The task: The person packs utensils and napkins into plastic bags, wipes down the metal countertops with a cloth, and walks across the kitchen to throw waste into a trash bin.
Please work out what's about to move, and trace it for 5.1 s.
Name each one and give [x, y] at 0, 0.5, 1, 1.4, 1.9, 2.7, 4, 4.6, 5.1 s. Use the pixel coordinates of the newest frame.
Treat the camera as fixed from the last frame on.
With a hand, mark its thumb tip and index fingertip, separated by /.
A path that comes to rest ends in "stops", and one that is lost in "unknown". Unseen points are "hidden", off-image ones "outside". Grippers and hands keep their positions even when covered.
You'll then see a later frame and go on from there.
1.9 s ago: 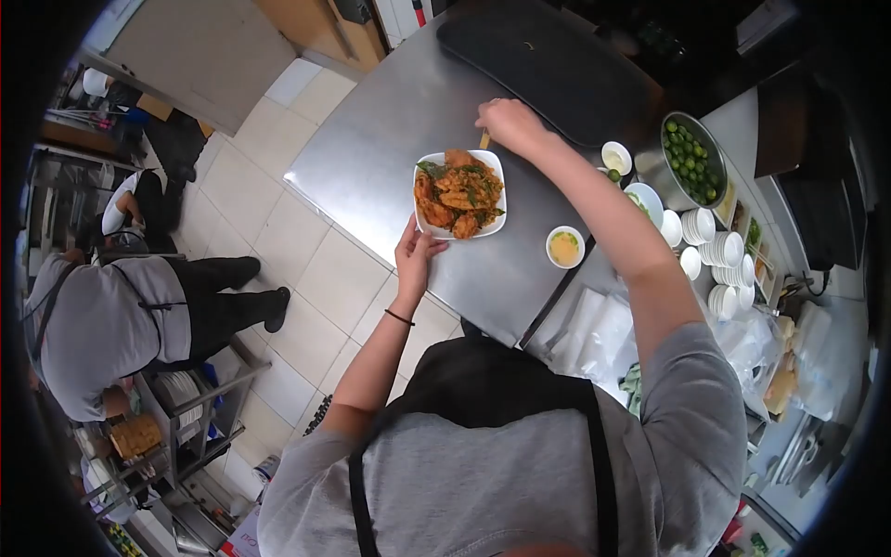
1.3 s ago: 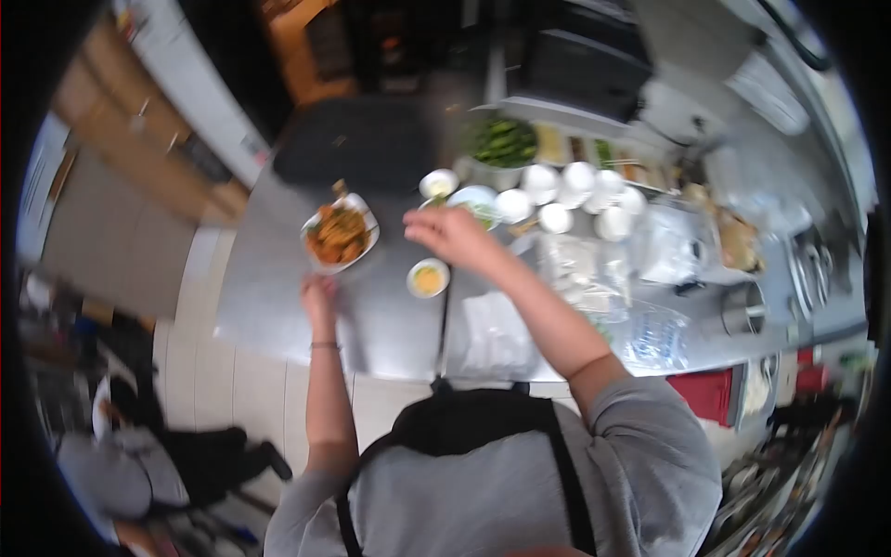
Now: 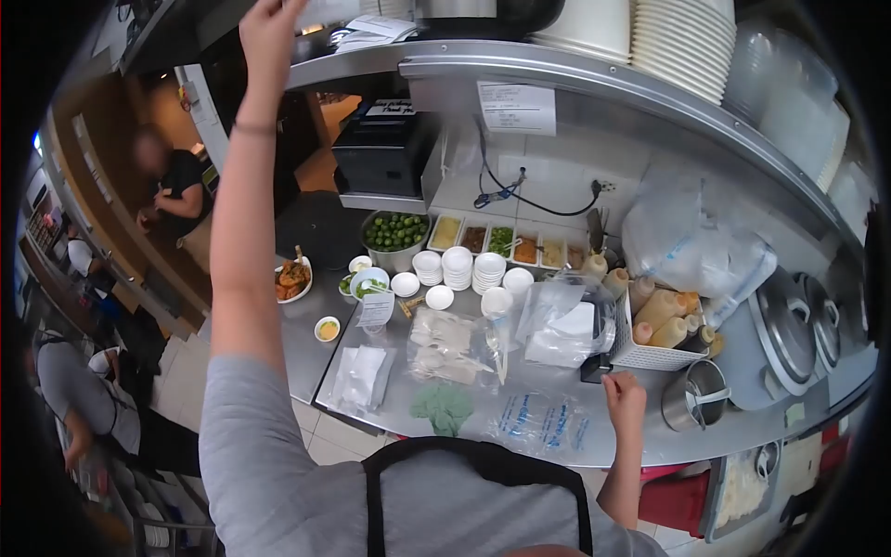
green cloth: [443, 407] [443, 407] [443, 407] [443, 407] [443, 407] [643, 410] [649, 395] [646, 411] [629, 406]
clear plastic pack with blue print: [540, 421] [540, 421] [540, 421] [540, 421] [540, 421] [540, 421] [540, 421] [540, 421] [583, 395]

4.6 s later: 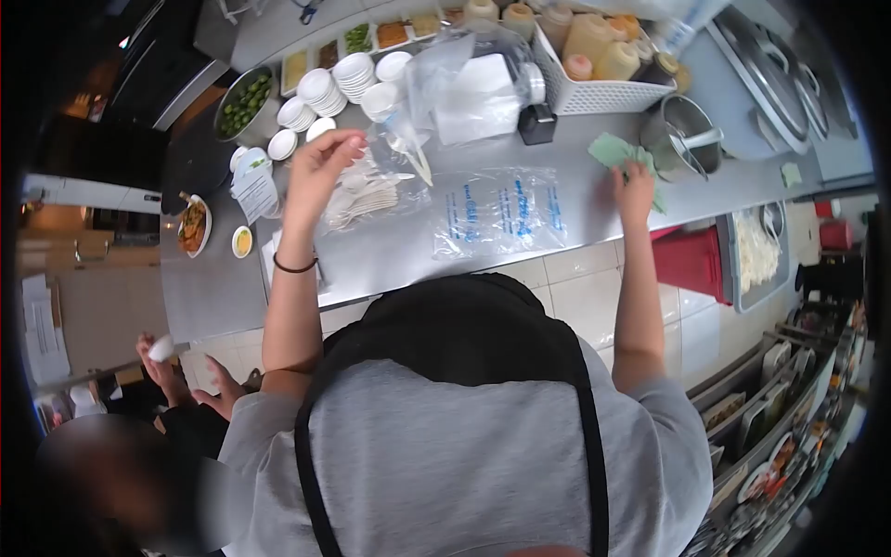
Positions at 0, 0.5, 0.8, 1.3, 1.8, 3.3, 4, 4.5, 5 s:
green cloth: [624, 164] [593, 161] [593, 161] [593, 161] [611, 158] [622, 170] stops
clear plastic pack with blue print: [498, 212] [527, 164] [424, 222] [470, 225] [455, 227] stops
white paper napkin: hidden hidden hidden hidden [470, 99] [468, 91] [319, 192] [294, 236] [305, 227]
white plastic spoon: hidden hidden hidden hidden hidden hidden hidden [390, 152] [392, 129]
left hand: [358, 143]/[365, 137] [427, 232]/[431, 210] [405, 225]/[390, 177] [430, 230]/[424, 224] [400, 233]/[388, 221] [368, 227]/[370, 217] [289, 193]/[312, 160] [265, 249]/[278, 220] [278, 232]/[295, 203]
right hand: [611, 173]/[620, 164] [571, 168]/[574, 170] [446, 210]/[450, 195] [549, 182]/[544, 169] [624, 155]/[625, 147] [486, 62]/[485, 64] [317, 179]/[315, 174] [390, 176]/[390, 172] [408, 144]/[413, 138]

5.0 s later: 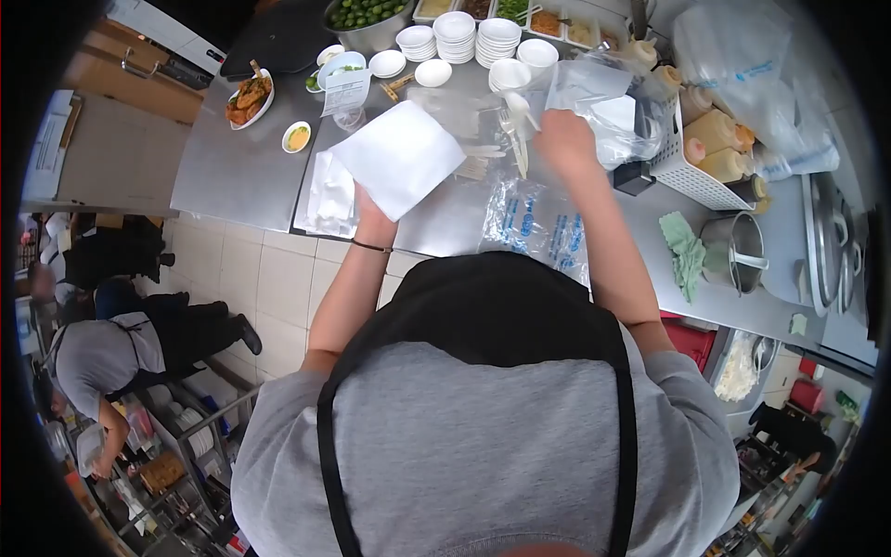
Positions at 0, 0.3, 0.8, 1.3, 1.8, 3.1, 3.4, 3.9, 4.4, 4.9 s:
green cloth: [682, 252] [682, 252] [682, 252] [682, 252] [682, 252] [694, 259] [663, 263] [630, 253] stops
white paper napkin: [398, 159] [427, 156] [405, 174] [431, 169] [449, 166] [741, 311] [733, 303] [723, 227] [680, 195] [574, 131]
white plastic spoon: [525, 113] [448, 148] [425, 165] [453, 154] hidden hidden hidden hidden hidden hidden
white plastic fork: hidden hidden [510, 139] [474, 149] [454, 149] hidden hidden hidden hidden hidden
small translucent plastic bag: hidden hidden hidden hidden hidden hidden hidden [625, 103] [551, 72] [512, 107]
left hand: [361, 148]/[392, 128] [385, 146]/[415, 128] [365, 164]/[394, 145] [402, 149]/[430, 132] [424, 145]/[455, 130] [692, 274]/[705, 259] [657, 259]/[667, 260] [670, 165]/[662, 142] [557, 51]/[544, 51] [509, 136]/[476, 136]
right hand: [534, 135]/[539, 132] [492, 141]/[500, 140] [521, 142]/[525, 139] [500, 164]/[502, 158] [467, 170]/[476, 167] [724, 311]/[727, 304] [720, 306]/[722, 300] [704, 233]/[704, 227] [659, 200]/[658, 193] [550, 138]/[557, 134]

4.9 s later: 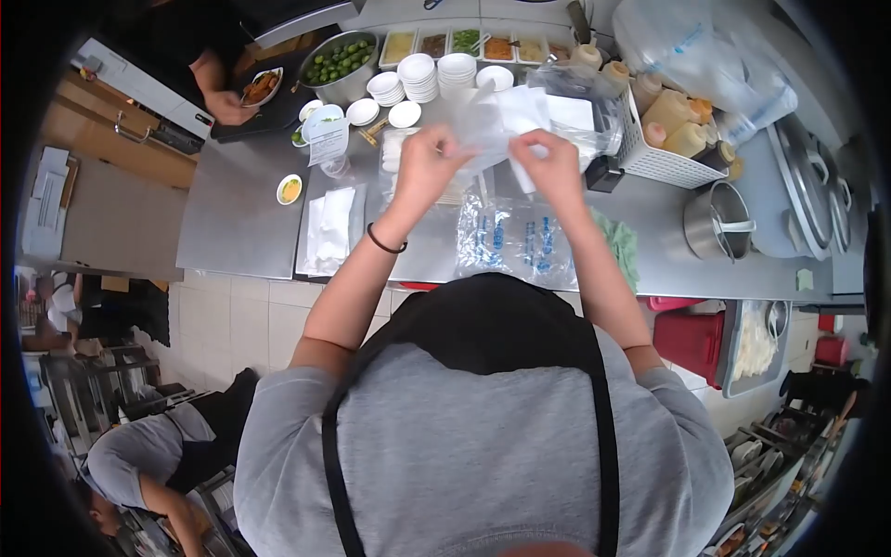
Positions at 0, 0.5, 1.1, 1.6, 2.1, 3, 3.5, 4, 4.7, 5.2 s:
white paper napkin: [525, 135] [518, 118] [492, 135] [472, 129] [479, 157] [446, 159] [450, 182] [435, 161] [433, 155] [454, 153]
small translucent plastic bag: [471, 128] [445, 134] [454, 117] [480, 136] [501, 171] [438, 147] [467, 140] [453, 110] [472, 124] [490, 149]
left hand: [473, 154]/[443, 158] [426, 149]/[423, 136] [491, 162]/[498, 147] [516, 205]/[533, 185] [434, 106]/[441, 101] [369, 163]/[371, 149] [404, 170]/[431, 156] [382, 140]/[401, 134] [380, 128]/[392, 123] [381, 145]/[390, 144]
right hand: [509, 148]/[516, 144] [513, 141]/[512, 125] [487, 133]/[477, 121] [469, 133]/[466, 102] [499, 158]/[464, 140] [465, 112]/[463, 104] [485, 72]/[481, 69] [543, 172]/[540, 157] [552, 133]/[541, 127] [581, 130]/[590, 138]

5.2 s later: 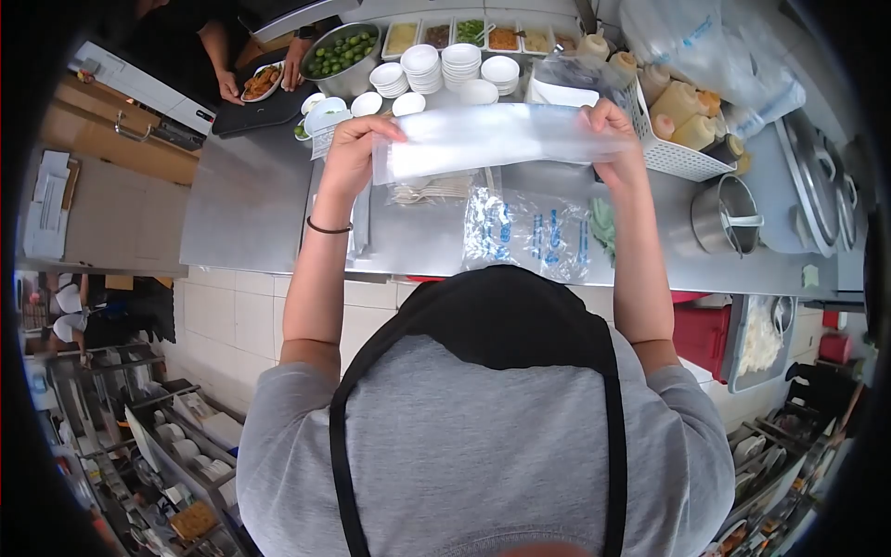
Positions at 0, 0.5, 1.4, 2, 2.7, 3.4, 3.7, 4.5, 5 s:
white paper napkin: [462, 145] [468, 141] [471, 169] [477, 197] [480, 175] [483, 181] [493, 173] [462, 175] [339, 207]
small translucent plastic bag: [498, 141] [499, 132] [478, 148] [479, 183] [480, 175] [482, 184] [492, 176] [463, 177] [340, 210]
left hand: [386, 137]/[395, 136] [402, 154]/[425, 153] [486, 191]/[482, 177] [446, 138]/[454, 129] [466, 157]/[470, 156] [471, 170]/[475, 171] [476, 159]/[481, 159] [439, 166]/[440, 174] [358, 199]/[347, 191]
right hand: [592, 122]/[601, 130] [539, 132]/[509, 126] [527, 113]/[514, 111] [501, 140]/[490, 128] [529, 155]/[520, 155] [633, 167]/[627, 167] [613, 182]/[611, 184] [477, 197]/[489, 215] [416, 223]/[422, 229]

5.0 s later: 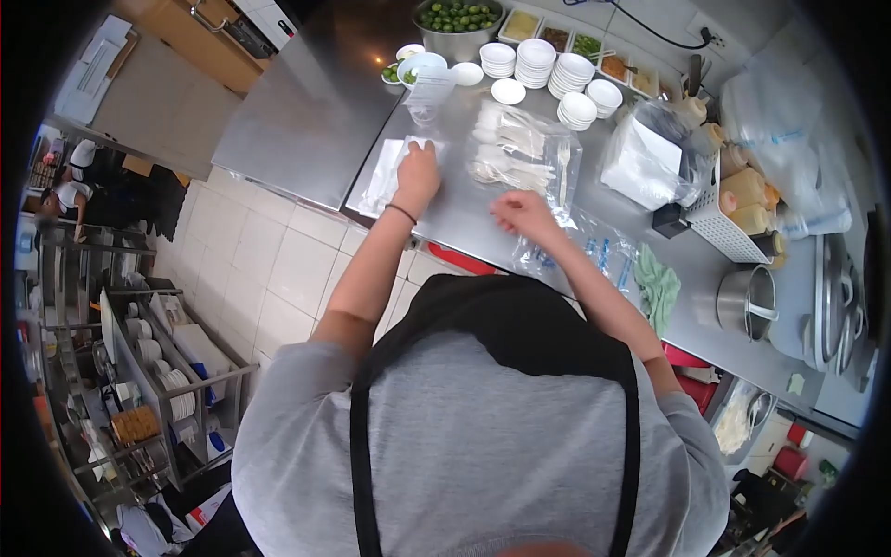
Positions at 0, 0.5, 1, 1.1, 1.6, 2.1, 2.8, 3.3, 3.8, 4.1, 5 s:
stack of bagged napkin and cutlery packets: [391, 178] [415, 170] [490, 133] [540, 132] [837, 178] [808, 138] hidden hidden hidden hidden hidden
left hand: [438, 159]/[428, 147] [405, 159]/[400, 165] [481, 139]/[485, 121] [530, 133]/[532, 114] [801, 174]/[789, 131] [819, 126]/[815, 95] [828, 113]/[820, 90] [630, 136]/[620, 131] [500, 339]/[548, 313] [311, 397]/[340, 383] outside
right hand: [493, 204]/[495, 212] [404, 165]/[411, 170] [480, 152]/[516, 121] [531, 148]/[565, 119] [841, 182]/[830, 166] [817, 133]/[824, 135] [828, 138]/[831, 129] [767, 209]/[762, 190] [610, 199]/[610, 194] [614, 185]/[615, 181] [636, 133]/[643, 146]

